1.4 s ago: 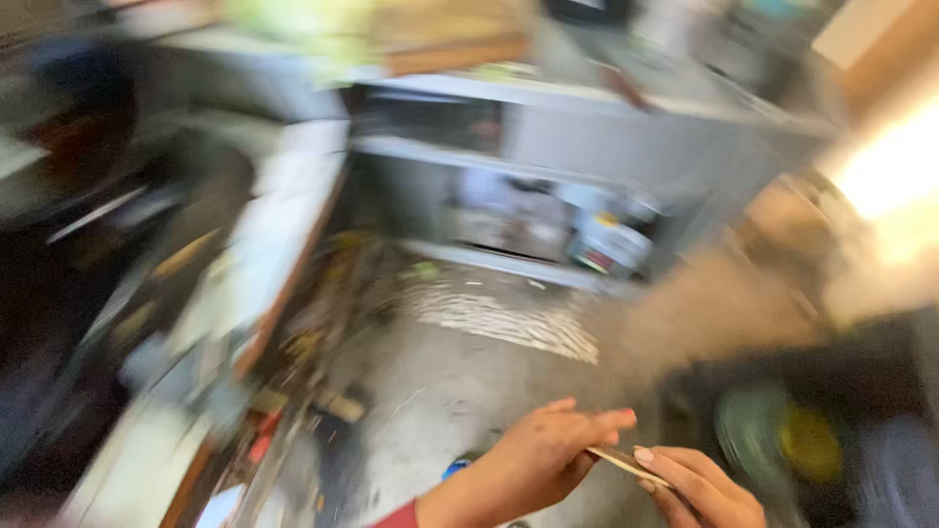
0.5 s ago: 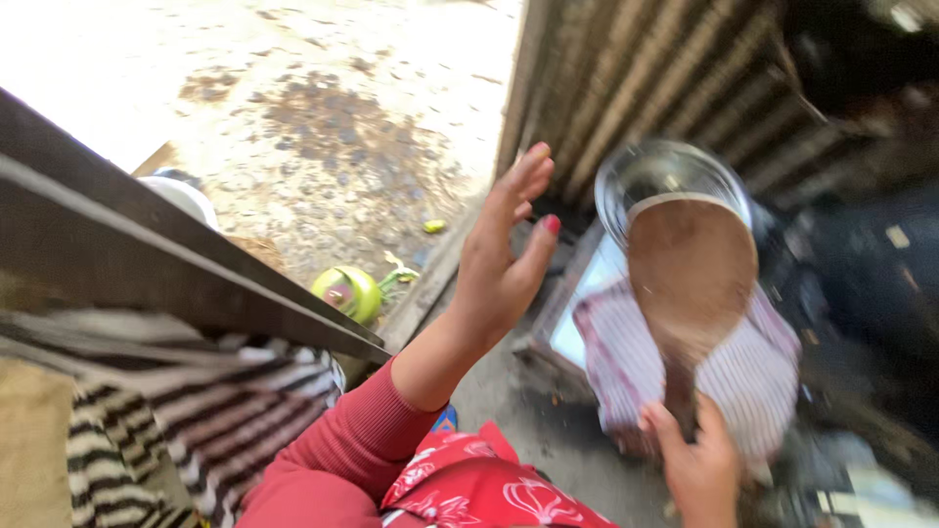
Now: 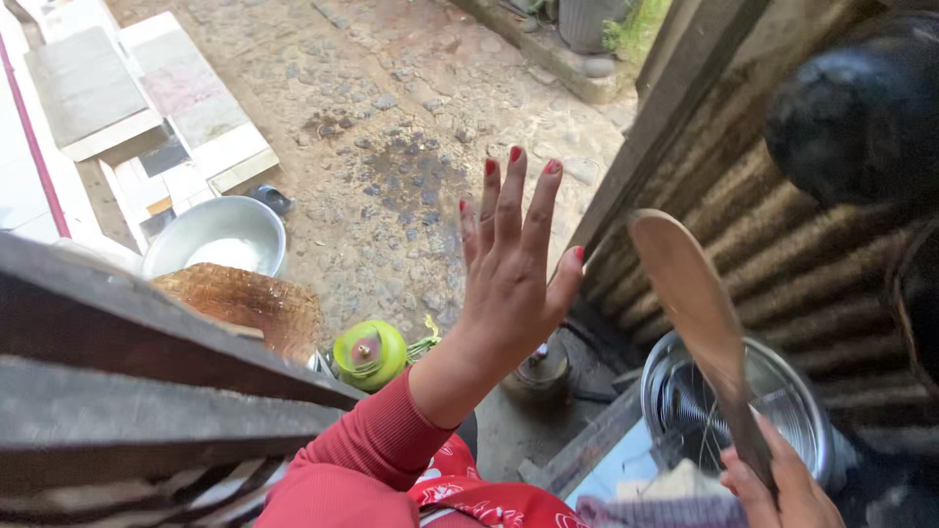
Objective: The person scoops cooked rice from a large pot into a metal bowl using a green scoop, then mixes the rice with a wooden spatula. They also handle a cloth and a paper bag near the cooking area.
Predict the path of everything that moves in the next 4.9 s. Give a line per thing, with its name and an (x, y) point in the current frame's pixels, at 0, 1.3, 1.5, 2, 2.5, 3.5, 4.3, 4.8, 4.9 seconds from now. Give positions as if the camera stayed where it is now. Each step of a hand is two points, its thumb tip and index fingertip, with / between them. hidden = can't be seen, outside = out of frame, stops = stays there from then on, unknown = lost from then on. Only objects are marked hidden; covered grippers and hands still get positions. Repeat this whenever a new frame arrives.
wooden rice spatula: (712, 337) (332, 6) (283, 71) (236, 159) (211, 228) (198, 224) (241, 237) (198, 252) (211, 254)
left hand: (573, 260)/(551, 173) (213, 43)/outside (171, 105)/(110, 77) (173, 174)/(133, 174) (261, 258)/(275, 276) (259, 265)/(264, 290) (280, 275)/(305, 284) (268, 272)/(291, 286) (270, 272)/(293, 286)
right hand: (743, 465)/(759, 422) (391, 29)/(371, 3) (329, 70)/(313, 62) (254, 138)/(250, 145) (222, 210)/(212, 217) (203, 201)/(195, 209) (246, 210)/(238, 224) (218, 227)/(203, 237) (233, 231)/(220, 243)

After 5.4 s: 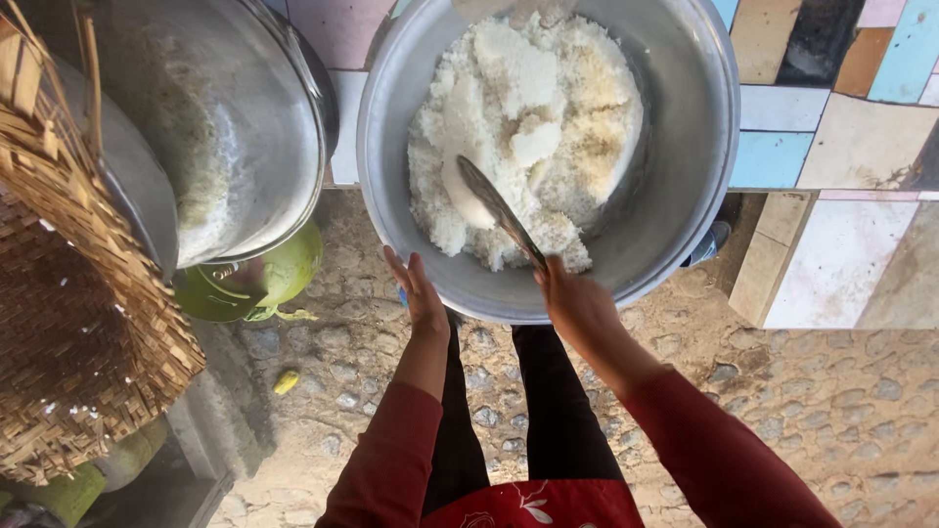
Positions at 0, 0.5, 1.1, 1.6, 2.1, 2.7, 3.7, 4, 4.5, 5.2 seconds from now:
wooden rice spatula: (506, 220) (588, 171) (628, 195) (595, 86) (552, 247) (629, 205) (570, 225) (460, 236) (609, 205) (587, 211)
left hand: (412, 256)/(384, 252) (409, 256)/(379, 253) (409, 262)/(385, 252) (413, 263)/(388, 251) (415, 262)/(388, 251) (415, 261)/(383, 253) (412, 263)/(386, 250) (408, 263)/(384, 254) (408, 256)/(371, 245) (462, 257)/(412, 218)
right hand: (543, 281)/(552, 279) (612, 207)/(621, 214) (613, 246)/(635, 230) (612, 140)/(626, 137) (590, 310)/(595, 285) (661, 249)/(671, 247) (580, 285)/(591, 266) (488, 294)/(491, 269) (633, 249)/(649, 250) (591, 248)/(597, 243)

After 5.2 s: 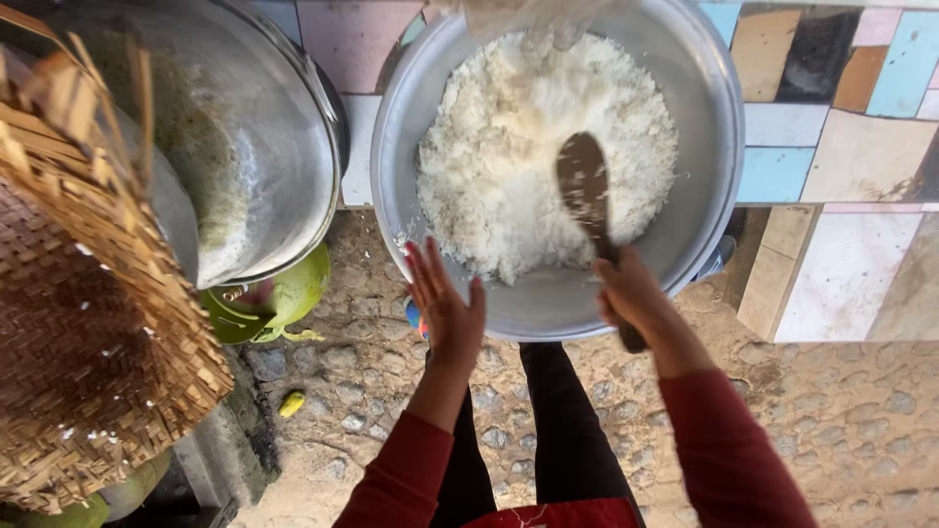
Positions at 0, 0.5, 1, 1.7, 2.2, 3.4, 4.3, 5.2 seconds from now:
wooden rice spatula: (596, 227) (552, 246) (573, 208) (647, 202) (556, 194) (565, 243) (539, 243) (584, 232)
left hand: (474, 274)/(424, 236) (502, 278)/(452, 233) (507, 277)/(461, 230) (497, 277)/(449, 231) (466, 280)/(418, 233) (487, 282)/(452, 225) (501, 286)/(470, 227) (450, 300)/(413, 244)
right hand: (602, 264)/(607, 259) (574, 295)/(578, 264) (579, 269)/(593, 239) (652, 246)/(669, 247) (585, 245)/(587, 221) (596, 291)/(599, 276) (555, 284)/(563, 290) (599, 270)/(604, 265)

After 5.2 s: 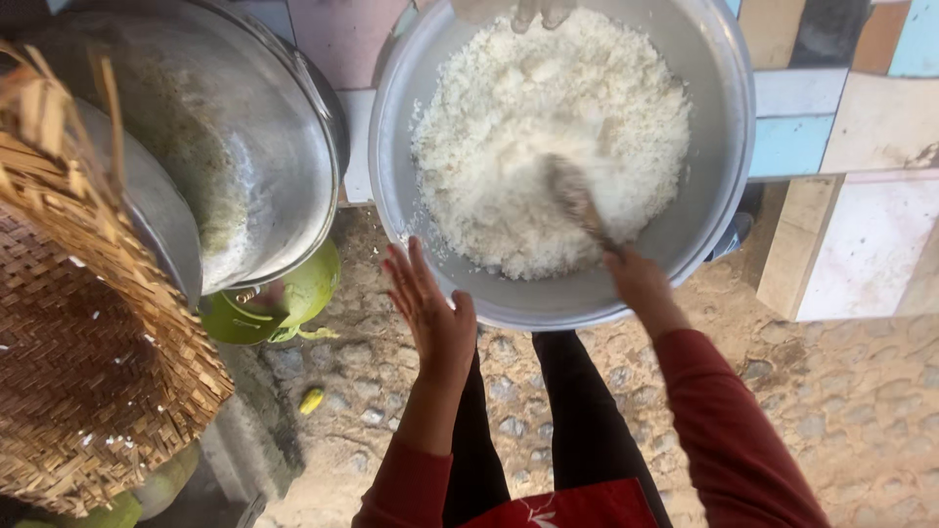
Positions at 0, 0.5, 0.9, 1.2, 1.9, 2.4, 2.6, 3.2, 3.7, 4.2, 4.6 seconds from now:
wooden rice spatula: (587, 217) (549, 245) (555, 227) (527, 236) (639, 178) (561, 241) (538, 245) (611, 205) (580, 187) (591, 251) outside
left hand: (451, 291)/(409, 238) (468, 289)/(431, 232) (468, 287)/(427, 228) (475, 282)/(442, 222) (458, 289)/(418, 230) (483, 292)/(445, 233) (484, 299)/(452, 235) (481, 301)/(446, 240) (487, 296)/(457, 234) (514, 374)/(469, 303) unknown
right hand: (604, 255)/(610, 250) (570, 291)/(582, 290) (578, 272)/(587, 275) (554, 265)/(562, 274) (654, 220)/(668, 222) (572, 290)/(575, 292) (556, 279)/(569, 279) (605, 225)/(608, 251) (590, 229)/(606, 231) (597, 325)/(622, 288) outside/(810, 487)

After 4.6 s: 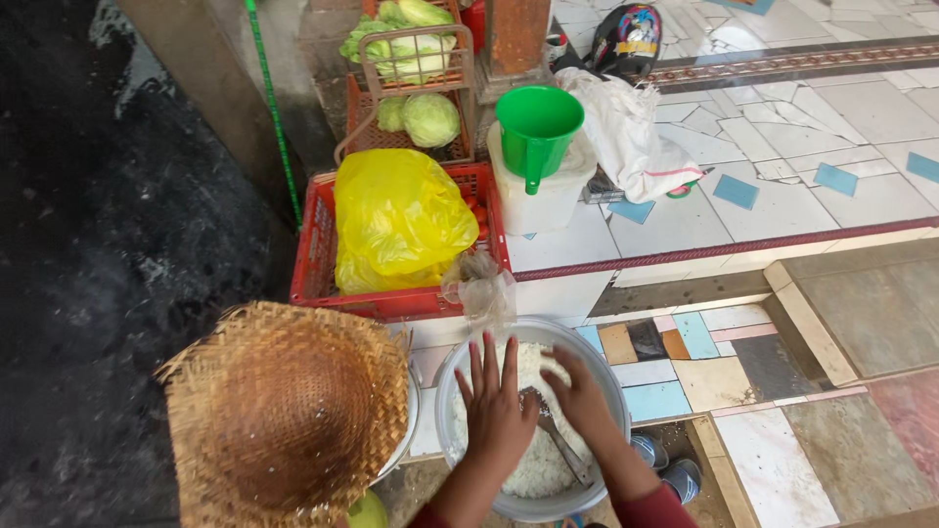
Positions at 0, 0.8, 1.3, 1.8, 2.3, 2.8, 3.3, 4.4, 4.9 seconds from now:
green plastic scoop: (537, 129) (231, 389) outside hidden hidden hidden hidden hidden hidden
left hand: (529, 399)/(510, 338) (343, 438)/(271, 407) outside unknown

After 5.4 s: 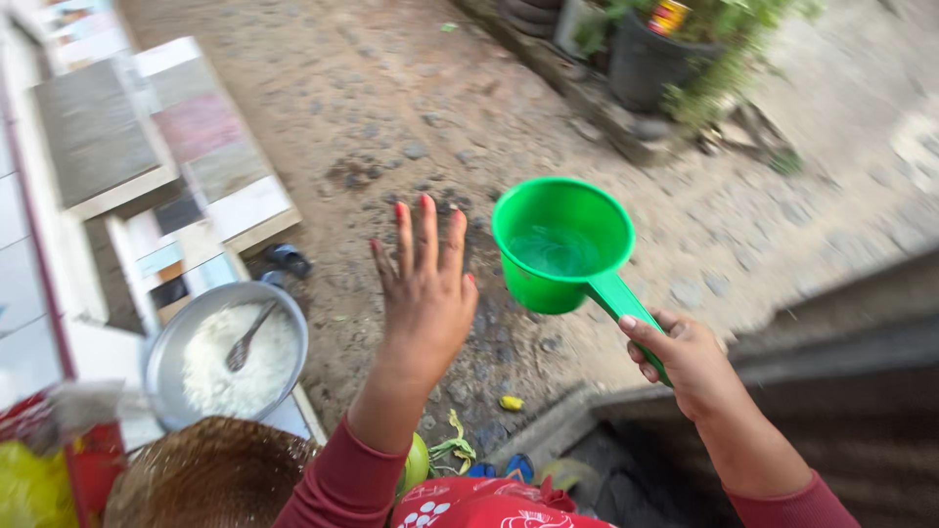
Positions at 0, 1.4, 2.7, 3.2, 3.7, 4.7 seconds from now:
green plastic scoop: (566, 252) (245, 293) (111, 269) (10, 274) outside outside
left hand: (468, 276)/(455, 210) (179, 336)/(129, 340) (173, 354)/(124, 375) (142, 340)/(94, 363) (129, 343)/(86, 377) (617, 433)/(676, 467)
right hand: (628, 321)/(623, 322) (276, 289)/(272, 284) (171, 254)/(172, 252) (63, 252)/(75, 259) (56, 267)/(63, 266) outside

